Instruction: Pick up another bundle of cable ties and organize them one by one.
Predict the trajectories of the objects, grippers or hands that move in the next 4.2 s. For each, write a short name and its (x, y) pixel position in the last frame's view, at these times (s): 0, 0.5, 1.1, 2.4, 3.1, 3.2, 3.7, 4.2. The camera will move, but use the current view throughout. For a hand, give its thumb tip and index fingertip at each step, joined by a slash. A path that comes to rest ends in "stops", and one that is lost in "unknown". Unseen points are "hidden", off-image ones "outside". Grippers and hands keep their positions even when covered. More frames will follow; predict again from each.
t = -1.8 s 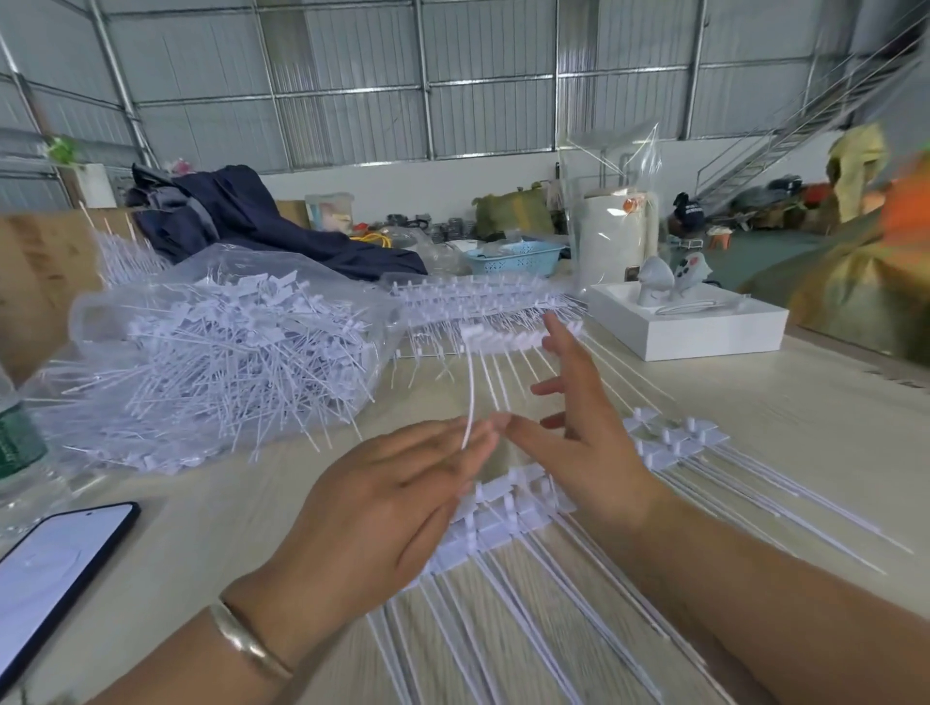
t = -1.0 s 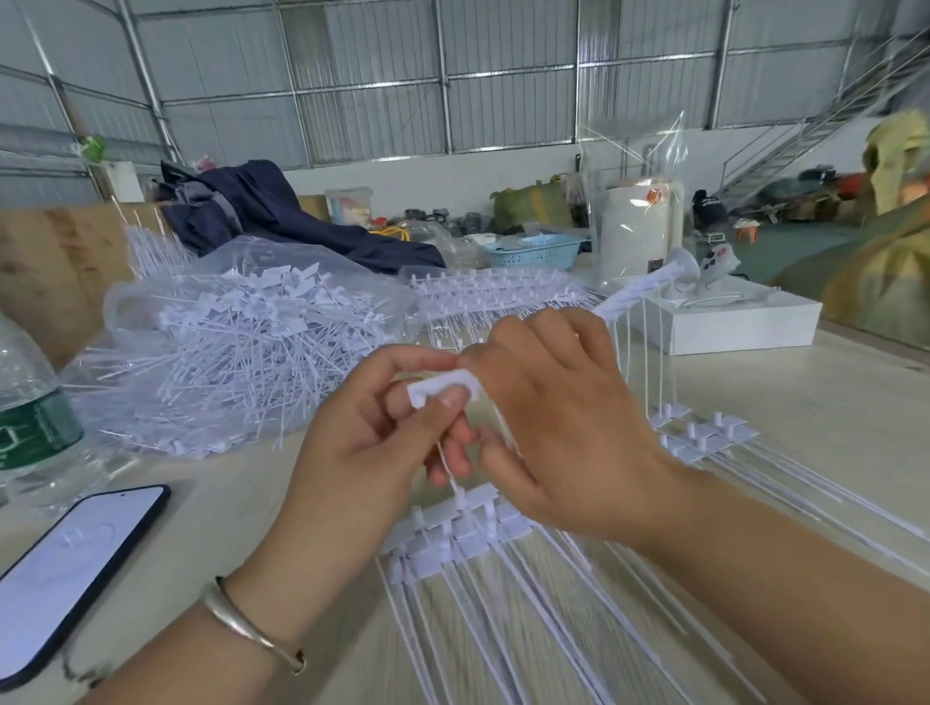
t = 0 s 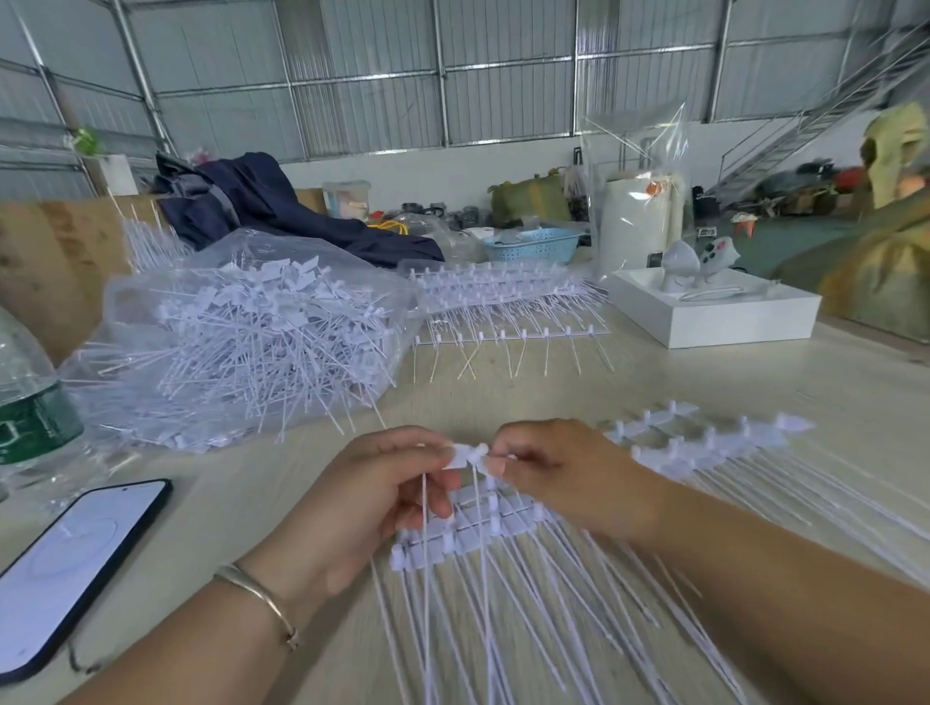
white cable tie bundle: (480, 465) (498, 447) (496, 462) (493, 456) (508, 462) (509, 452) (509, 416) (496, 449)
left hand: (454, 459)/(464, 458) (458, 448)/(467, 452) (499, 471)/(521, 464) (472, 452)/(470, 461) (471, 428)/(457, 458) (470, 416)/(468, 456) (473, 448)/(466, 448) (463, 446)/(458, 462)
right hand: (480, 453)/(503, 479) (509, 436)/(512, 449) (486, 461)/(502, 484) (502, 447)/(483, 432) (522, 446)/(503, 432) (519, 441)/(496, 430) (507, 407)/(537, 392) (500, 438)/(544, 457)

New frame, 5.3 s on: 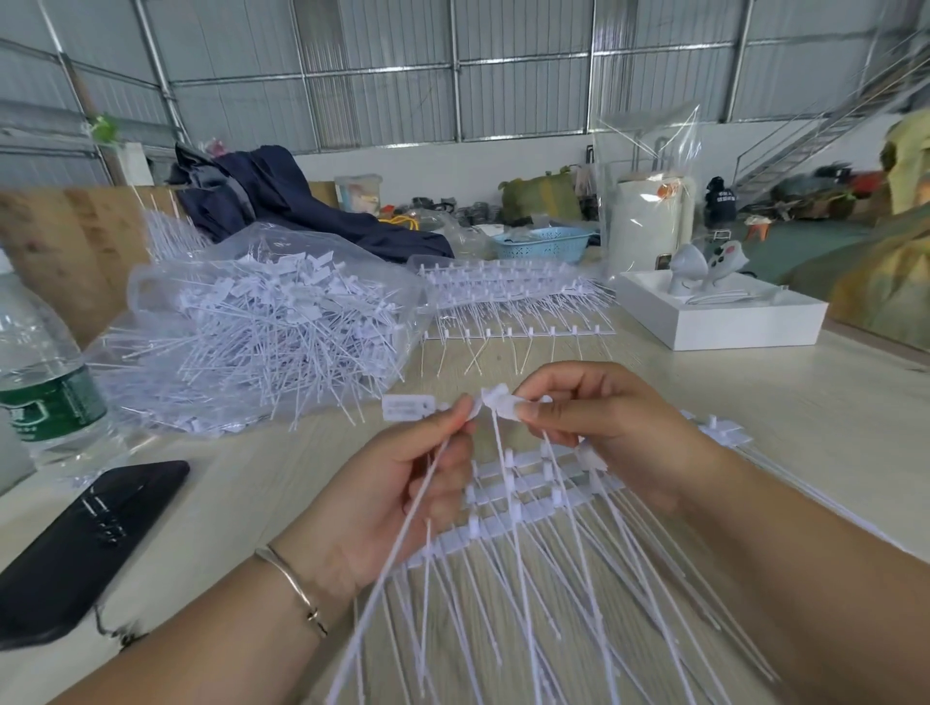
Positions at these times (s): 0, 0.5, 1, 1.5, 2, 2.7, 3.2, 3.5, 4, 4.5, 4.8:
white cable tie bundle: (501, 413) (503, 438) (508, 428) (504, 420) (496, 436) (499, 419) (502, 427) (545, 433) (506, 423) stops
left hand: (483, 407)/(471, 430) (481, 451)/(399, 432) (479, 440)/(463, 434) (478, 427)/(424, 447) (502, 425)/(468, 458) (472, 410)/(469, 447) (480, 425)/(457, 449) (465, 445)/(406, 432) (442, 377)/(459, 441) (481, 425)/(468, 436) (487, 429)/(453, 432)
right hand: (522, 416)/(518, 415) (518, 437)/(518, 429) (502, 432)/(508, 420) (514, 413)/(529, 424) (495, 436)/(501, 452) (508, 401)/(513, 402) (516, 412)/(514, 417) (545, 408)/(541, 416) (536, 415)/(516, 411) (504, 408)/(521, 416) (515, 402)/(524, 412)

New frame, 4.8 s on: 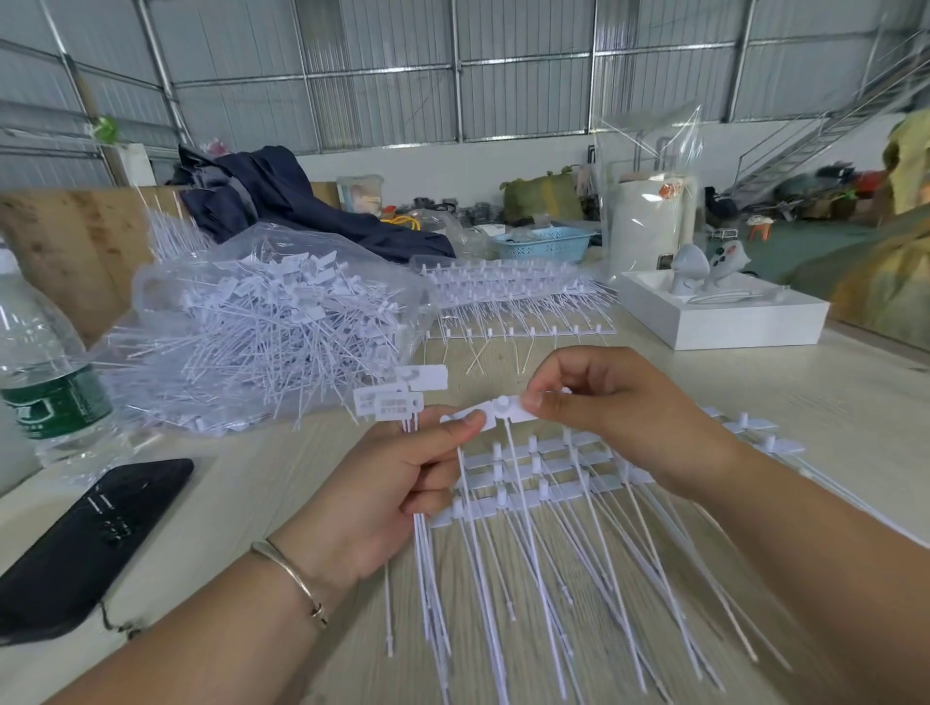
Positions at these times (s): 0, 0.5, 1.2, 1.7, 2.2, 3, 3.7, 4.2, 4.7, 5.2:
white cable tie bundle: (506, 416) (497, 429) (517, 377) (490, 424) (494, 416) (495, 423) (498, 401) (501, 412) (508, 422) (428, 413)
left hand: (489, 427)/(456, 430) (513, 435)/(512, 454) (489, 416)/(445, 428) (459, 377)/(466, 437) (478, 414)/(435, 430) (513, 429)/(490, 460) (488, 399)/(450, 433) (484, 412)/(480, 453) (496, 425)/(505, 440) (501, 460)/(434, 444)
right hand: (517, 400)/(526, 410) (499, 434)/(506, 453) (532, 382)/(530, 371) (512, 412)/(506, 413) (512, 410)/(511, 417) (510, 426)/(503, 410) (521, 398)/(530, 384) (526, 396)/(533, 398) (533, 407)/(515, 400) (616, 370)/(589, 375)

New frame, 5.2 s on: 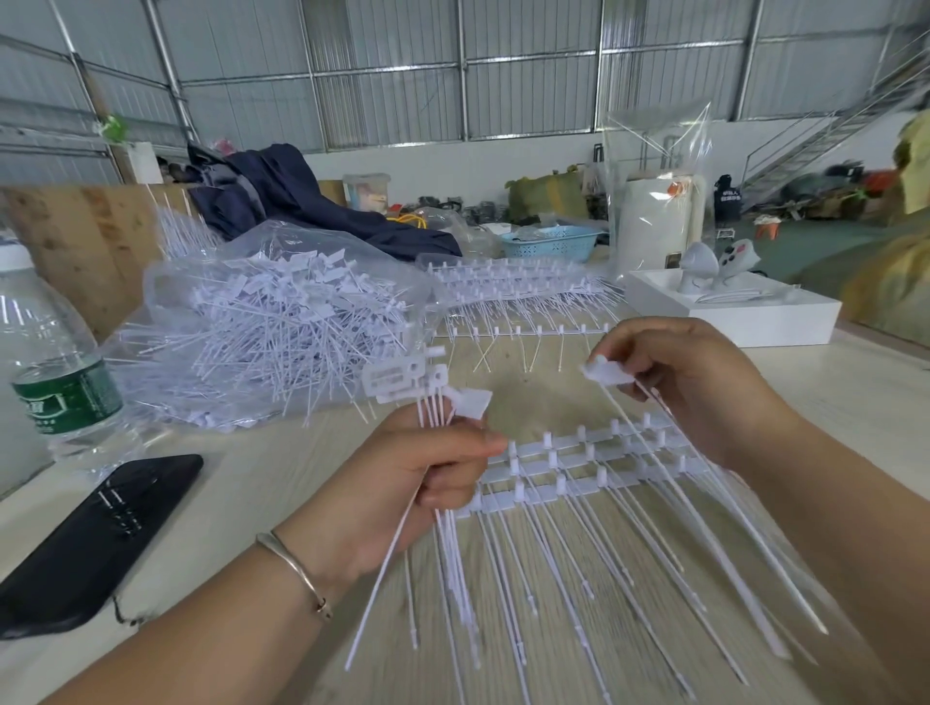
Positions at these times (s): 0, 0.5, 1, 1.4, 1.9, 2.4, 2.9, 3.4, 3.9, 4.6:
white cable tie bundle: (439, 410) (519, 423) (505, 408) (518, 412) (506, 427) (511, 407) (450, 422) (508, 416) (510, 410) (492, 413)
left hand: (512, 457)/(445, 441) (509, 411)/(495, 436) (491, 414)/(481, 432) (514, 419)/(478, 430) (519, 431)/(522, 447) (491, 400)/(450, 435) (516, 445)/(488, 454) (458, 369)/(461, 436) (492, 405)/(453, 430) (506, 398)/(492, 451)
right hand: (628, 368)/(601, 373) (535, 420)/(536, 403) (535, 390)/(535, 378) (537, 407)/(566, 413) (512, 432)/(529, 441) (538, 399)/(535, 373) (584, 406)/(574, 400) (550, 406)/(556, 390) (536, 413)/(542, 405) (516, 412)/(527, 406)

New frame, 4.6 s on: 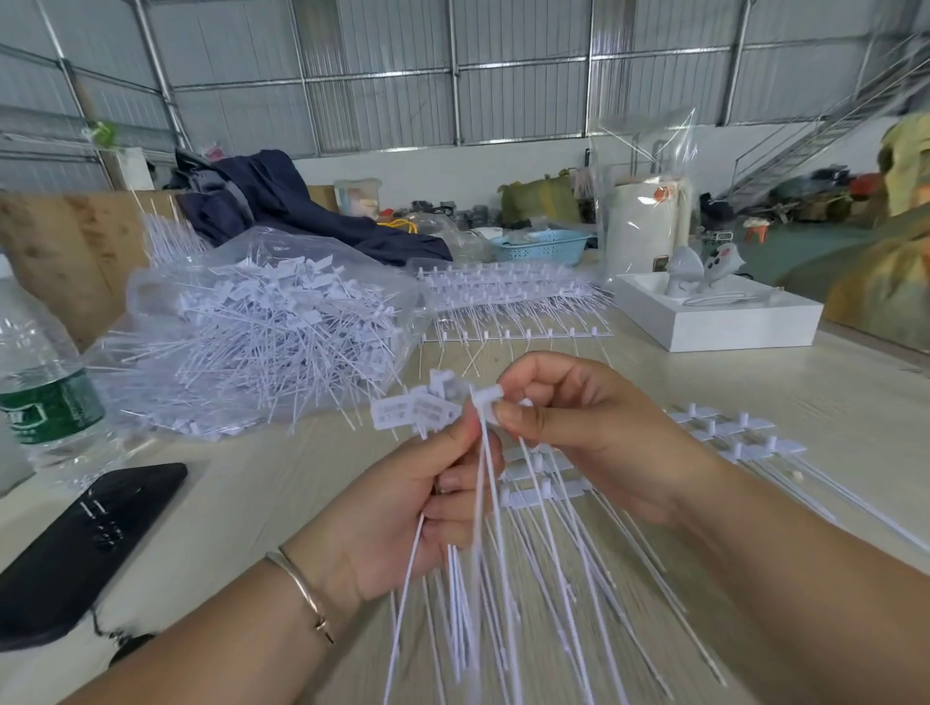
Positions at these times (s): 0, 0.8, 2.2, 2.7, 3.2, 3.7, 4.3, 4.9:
white cable tie bundle: (472, 419) (473, 422) (456, 426) (429, 429) (446, 432) (447, 432) (456, 435) (449, 427)
left hand: (486, 404)/(473, 457) (487, 425)/(464, 442) (486, 425)/(484, 446) (494, 470)/(447, 452) (468, 394)/(475, 431) (490, 418)/(456, 436) (512, 414)/(491, 455) (509, 432)/(514, 455)
right hand: (496, 418)/(507, 412) (526, 421)/(517, 405) (515, 419)/(500, 412) (597, 412)/(573, 422) (541, 426)/(511, 413) (529, 421)/(518, 410) (512, 434)/(510, 428) (526, 398)/(512, 404)

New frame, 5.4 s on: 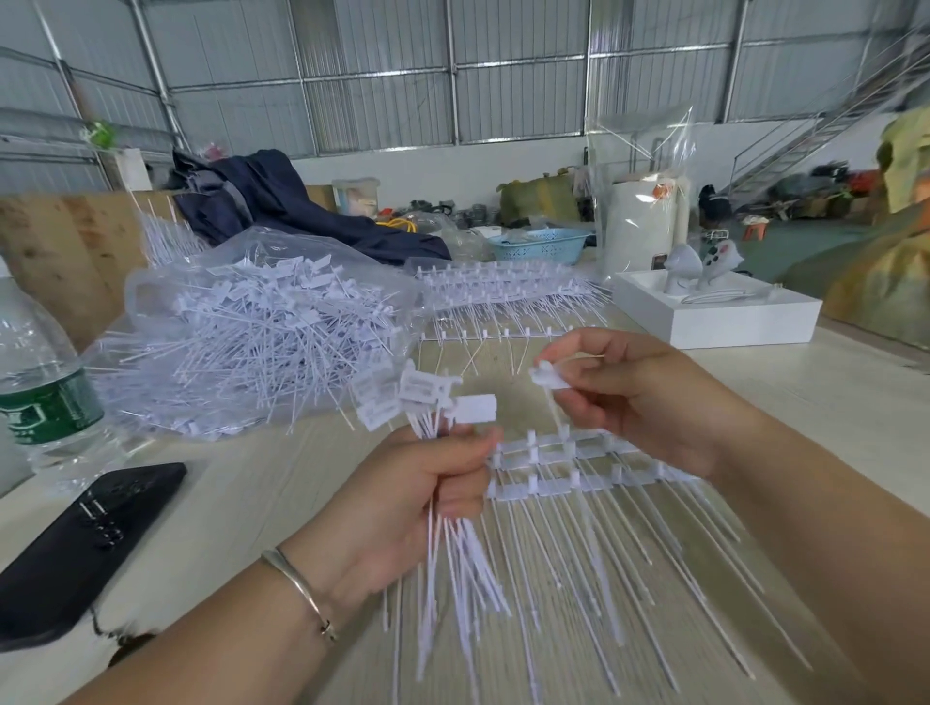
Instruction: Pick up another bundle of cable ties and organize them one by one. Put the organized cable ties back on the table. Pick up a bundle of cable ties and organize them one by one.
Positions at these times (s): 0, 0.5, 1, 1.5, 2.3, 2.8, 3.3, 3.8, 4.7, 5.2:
white cable tie bundle: (433, 429) (408, 417) (391, 414) (389, 330) (282, 275) (290, 285) hidden hidden hidden hidden
white cable tie strip: (596, 454) (596, 454) (596, 454) (596, 454) (596, 454) (596, 454) (605, 448) (584, 456) (560, 457) (545, 461)
left hand: (509, 441)/(470, 452) (449, 370)/(441, 416) (396, 353)/(464, 381) (409, 336)/(436, 368) (276, 309)/(290, 295) (308, 320)/(306, 301) (315, 332)/(321, 324) (419, 366)/(434, 355) (442, 468)/(450, 442) (436, 472)/(450, 451)
right hand: (558, 377)/(544, 367) (470, 407)/(483, 371) (436, 503)/(436, 518) (455, 448)/(446, 456) (491, 444)/(483, 455) (503, 484)/(497, 473) (520, 447)/(508, 426) (536, 478)/(538, 482) (541, 449)/(524, 419) (546, 436)/(530, 426)

